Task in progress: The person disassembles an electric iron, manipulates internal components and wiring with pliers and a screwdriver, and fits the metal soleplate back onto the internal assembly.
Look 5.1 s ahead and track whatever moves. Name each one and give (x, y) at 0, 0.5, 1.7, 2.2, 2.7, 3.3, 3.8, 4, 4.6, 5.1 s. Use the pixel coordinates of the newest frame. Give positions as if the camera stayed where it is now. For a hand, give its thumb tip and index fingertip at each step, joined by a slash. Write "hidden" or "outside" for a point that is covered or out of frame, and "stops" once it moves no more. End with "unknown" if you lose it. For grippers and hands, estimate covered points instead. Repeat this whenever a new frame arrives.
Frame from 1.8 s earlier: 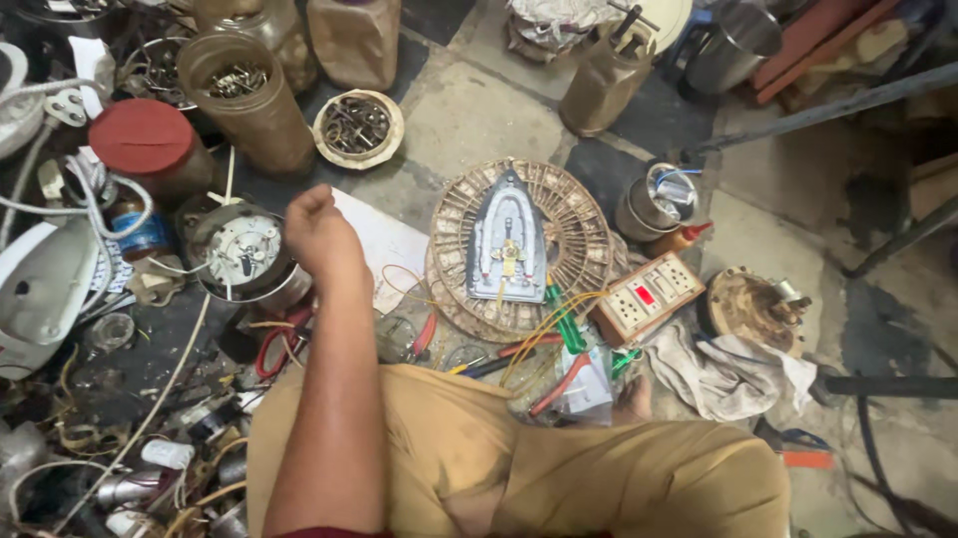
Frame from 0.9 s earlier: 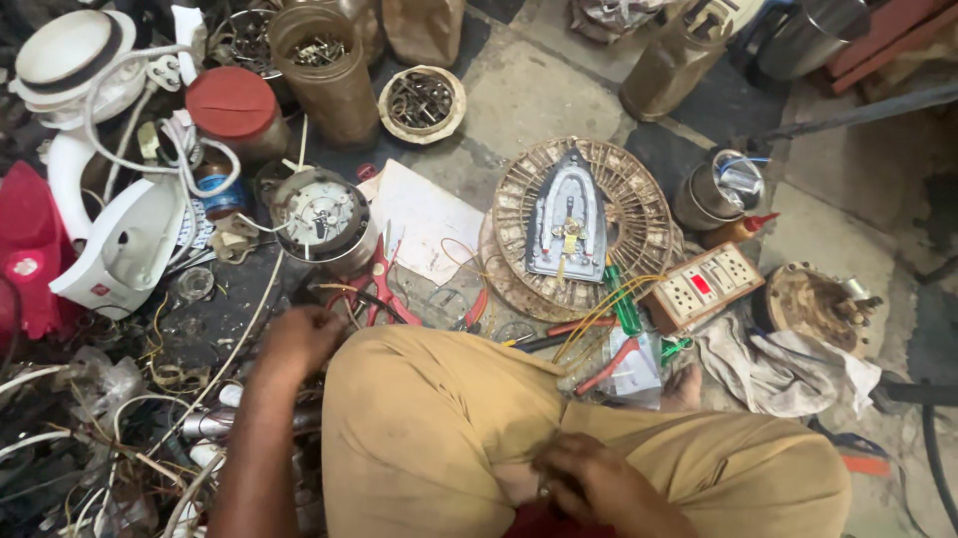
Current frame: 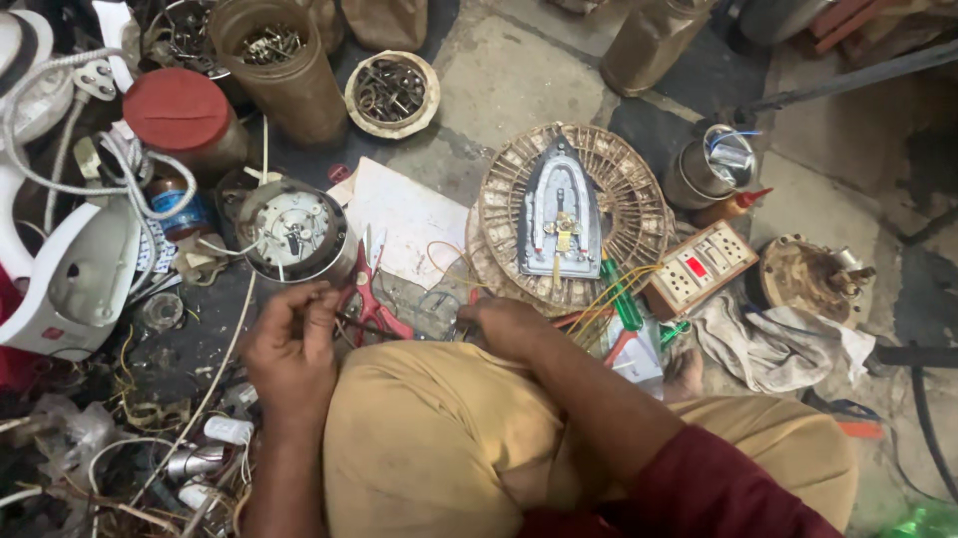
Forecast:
test lead with black sleeve and yellow wire: (341, 317) (332, 328) (450, 357) (416, 304) (449, 298) (450, 307) (453, 315) (465, 318) (539, 307) (532, 312)
test lead with black sleeve and yellow wire: (380, 330) (380, 330) (380, 330) (419, 336) (437, 330) (435, 341) (440, 342) (454, 339) (556, 334) (556, 321)
left hand: (326, 294)/(320, 288) (286, 286)/(290, 280) (373, 269)/(388, 261) (400, 245)/(427, 258) (448, 256)/(454, 256) (452, 262)/(460, 261) (453, 266)/(460, 264) (462, 270)/(466, 275) (542, 320)/(535, 299) (535, 317)/(523, 304)
right hand: (471, 336)/(458, 323) (474, 337)/(473, 337) (516, 370)/(517, 362) (576, 414)/(571, 365) (658, 272)/(657, 251) (720, 274)/(729, 283) (689, 286)/(708, 273) (705, 297)/(718, 265) (586, 340)/(571, 343) (585, 337)/(567, 345)

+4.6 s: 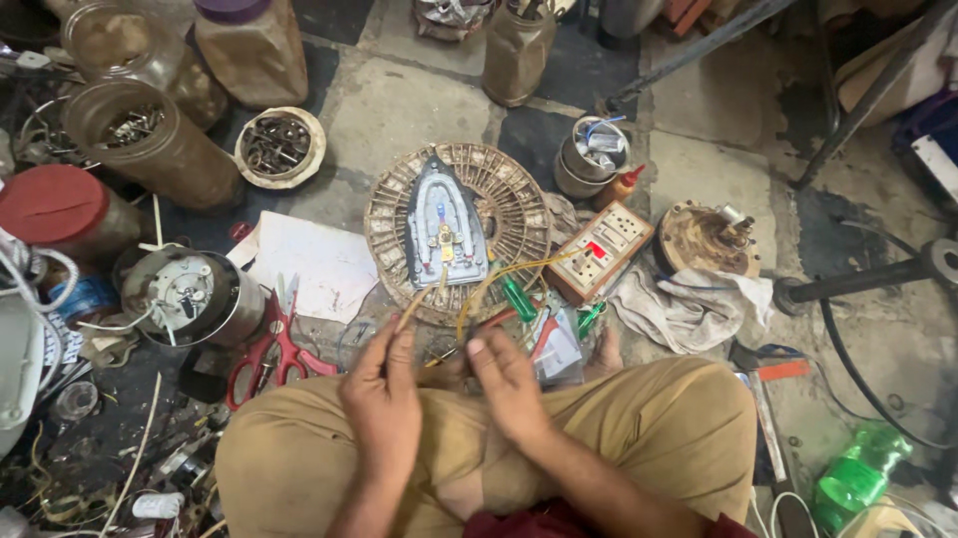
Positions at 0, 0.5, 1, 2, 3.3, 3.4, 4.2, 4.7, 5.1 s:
test lead with black sleeve and yellow wire: (401, 324) (406, 330) (406, 328) (412, 334) (383, 319) (376, 327) (375, 321) (411, 325) (405, 332)
test lead with black sleeve and yellow wire: (469, 344) (472, 331) (478, 331) (502, 333) (407, 354) (400, 351) (400, 355) (447, 344) (494, 325)
left hand: (403, 336)/(398, 318) (405, 335)/(397, 325) (403, 337)/(396, 333) (407, 343)/(407, 342) (375, 328)/(397, 325) (365, 327)/(386, 327) (367, 324)/(387, 327) (416, 335)/(433, 333) (398, 337)/(398, 336)
right hand: (475, 345)/(465, 351) (481, 341)/(471, 353) (485, 343)/(470, 347) (508, 347)/(503, 352) (414, 349)/(411, 336) (441, 290)/(420, 272) (426, 236)/(442, 222) (444, 364)/(451, 349) (495, 345)/(492, 329)

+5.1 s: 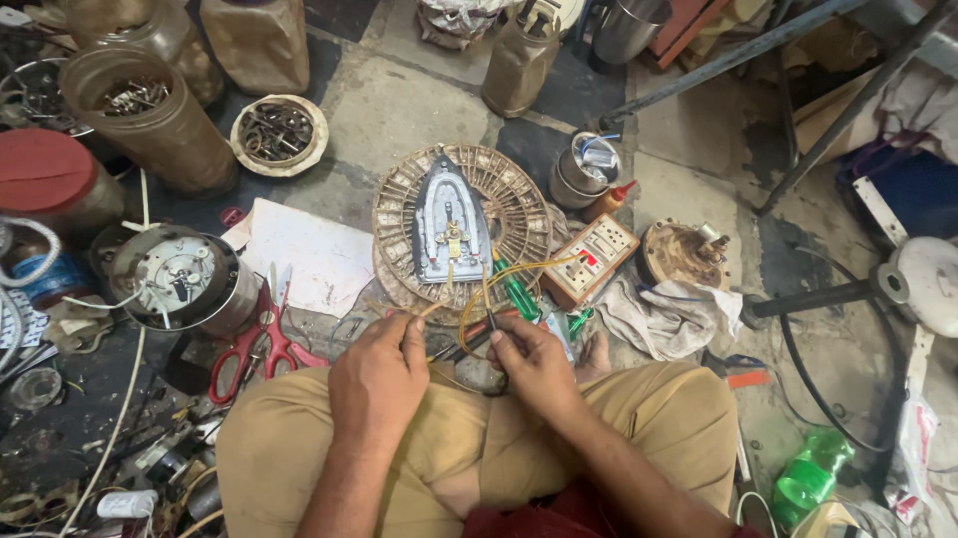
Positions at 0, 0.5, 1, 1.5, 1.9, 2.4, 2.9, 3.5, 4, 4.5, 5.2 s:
test lead with black sleeve and yellow wire: (421, 317) (422, 316) (424, 314) (411, 300) (422, 302) (373, 294) (380, 304) (384, 299) (438, 315) (434, 297) (438, 299)
test lead with black sleeve and yellow wire: (491, 321) (489, 322) (491, 317) (499, 313) (436, 332) (398, 350) (404, 364) (413, 361) (456, 328) (451, 315) (453, 315)
yellow-handled screwdriver: hidden hidden hidden hidden hidden hidden hidden hidden (568, 376) (478, 188) (468, 192)
left hand: (415, 320)/(412, 321) (417, 320)/(414, 321) (419, 320)/(413, 323) (407, 313)/(408, 320) (420, 315)/(431, 318) (369, 303)/(378, 304) (379, 310)/(386, 312) (383, 308)/(388, 309) (400, 250)/(410, 252) (410, 252)/(417, 251) (414, 253)/(427, 255)
right hand: (495, 338)/(491, 325) (491, 336)/(486, 325) (496, 336)/(491, 322) (499, 331)/(494, 316) (443, 351)/(443, 336) (528, 514)/(530, 518) outside/(529, 535) outside/(538, 523) (559, 404)/(551, 362) (475, 196)/(471, 149) (459, 201)/(462, 156)

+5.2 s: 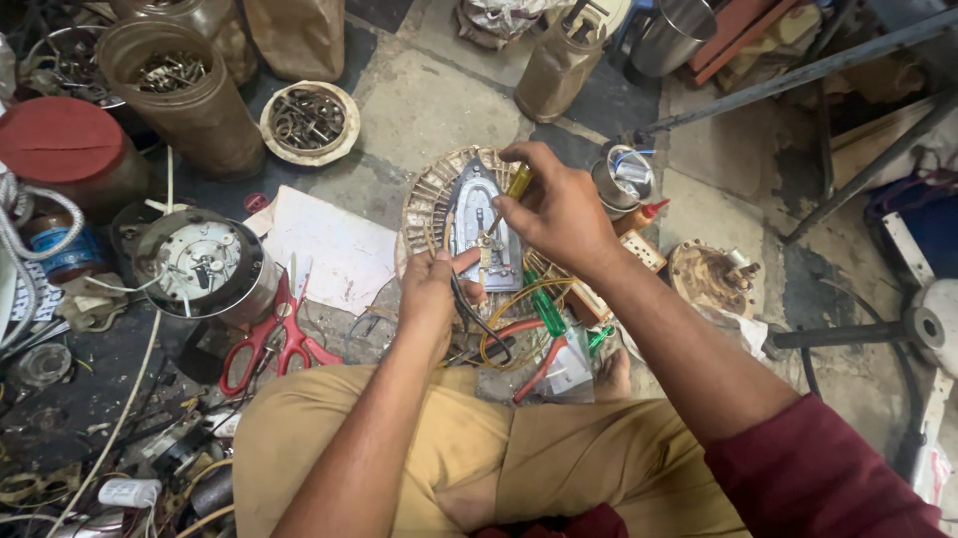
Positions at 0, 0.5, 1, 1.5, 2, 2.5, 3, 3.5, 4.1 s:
yellow-handled screwdriver: (512, 194) (509, 197) (510, 197) (517, 193) (517, 192) (511, 196) (504, 203) (499, 224) (498, 225)
right hand: (501, 202)/(509, 156) (496, 208)/(502, 161) (493, 209)/(502, 163) (499, 204)/(506, 159) (498, 205)/(505, 161) (496, 210)/(507, 181) (491, 206)/(508, 188) (493, 205)/(503, 186) (497, 211)/(491, 184)

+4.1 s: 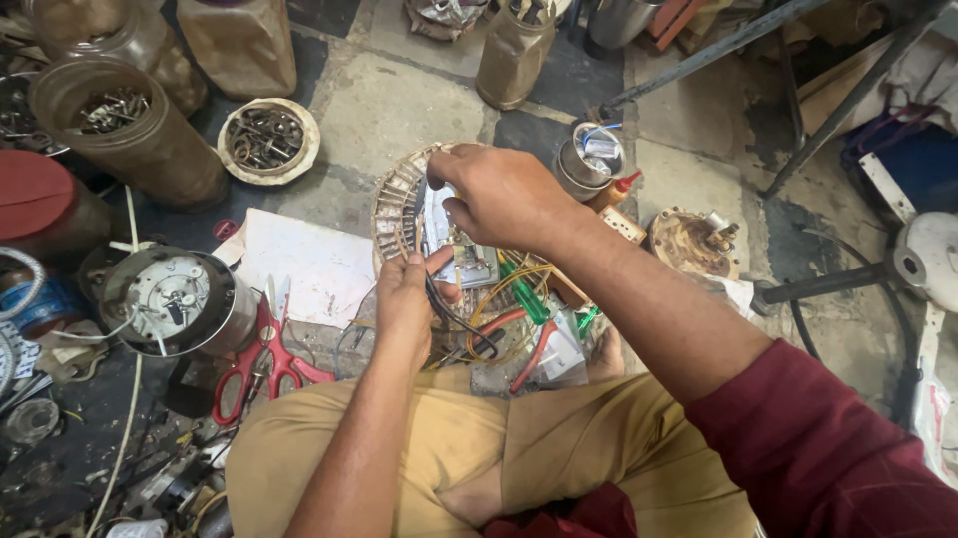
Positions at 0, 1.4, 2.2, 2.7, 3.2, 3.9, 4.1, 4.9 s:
test lead with black sleeve and yellow wire: (437, 302) (423, 323) (424, 324) (422, 321) (423, 321) (427, 326) (428, 327) (421, 322)
test lead with black sleeve and yellow wire: (452, 317) (503, 324) (501, 329) (500, 328) (504, 328) stops
yellow-handled screwdriver: (454, 221) (551, 419) stops
left hand: (414, 255)/(422, 254) (418, 333)/(411, 317) (420, 332)/(412, 321) (418, 332)/(411, 319) (419, 330)/(415, 320) (424, 334)/(417, 328) (423, 333)/(416, 328) (416, 333)/(411, 329)
right hand: (451, 208)/(440, 181) (511, 342)/(508, 331) stops

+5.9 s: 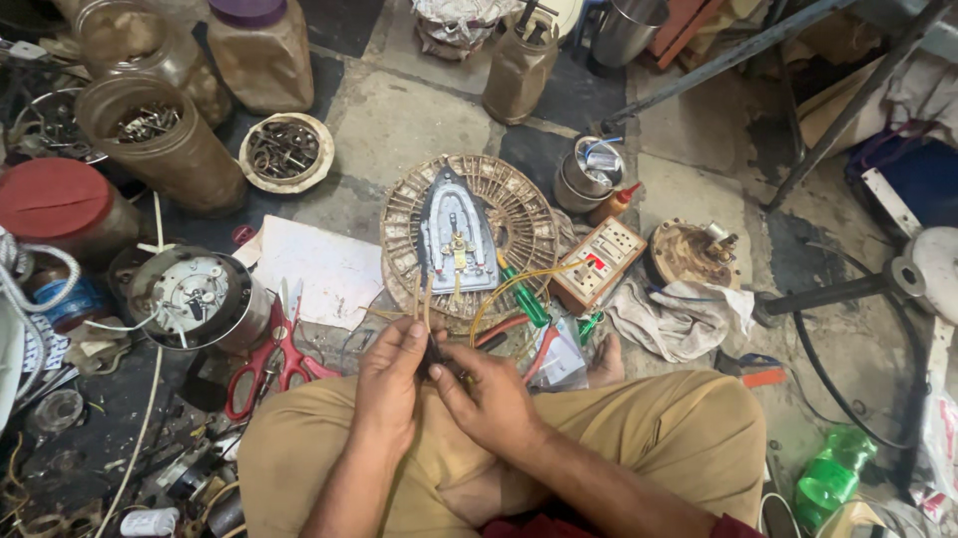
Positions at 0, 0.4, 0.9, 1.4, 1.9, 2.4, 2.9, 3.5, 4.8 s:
test lead with black sleeve and yellow wire: (418, 317) (377, 308) (427, 302) (436, 308) stops
test lead with black sleeve and yellow wire: (434, 350) (408, 342) (444, 318) stops
yellow-handled screwdriver: (555, 375) (572, 365) (536, 212) (478, 206) (469, 208) (464, 212) (461, 208) stops
left hand: (418, 325)/(431, 326) (367, 291)/(388, 285) (404, 254)/(421, 252) (414, 256)/(431, 256) stops
right hand: (439, 375)/(437, 352) (576, 304)/(561, 297) (534, 216)/(556, 162) (473, 211)/(473, 159) (461, 219)/(456, 168) (454, 226)/(441, 177) (453, 221)/(441, 171) (451, 218)/(434, 168) (458, 217)/(441, 181)

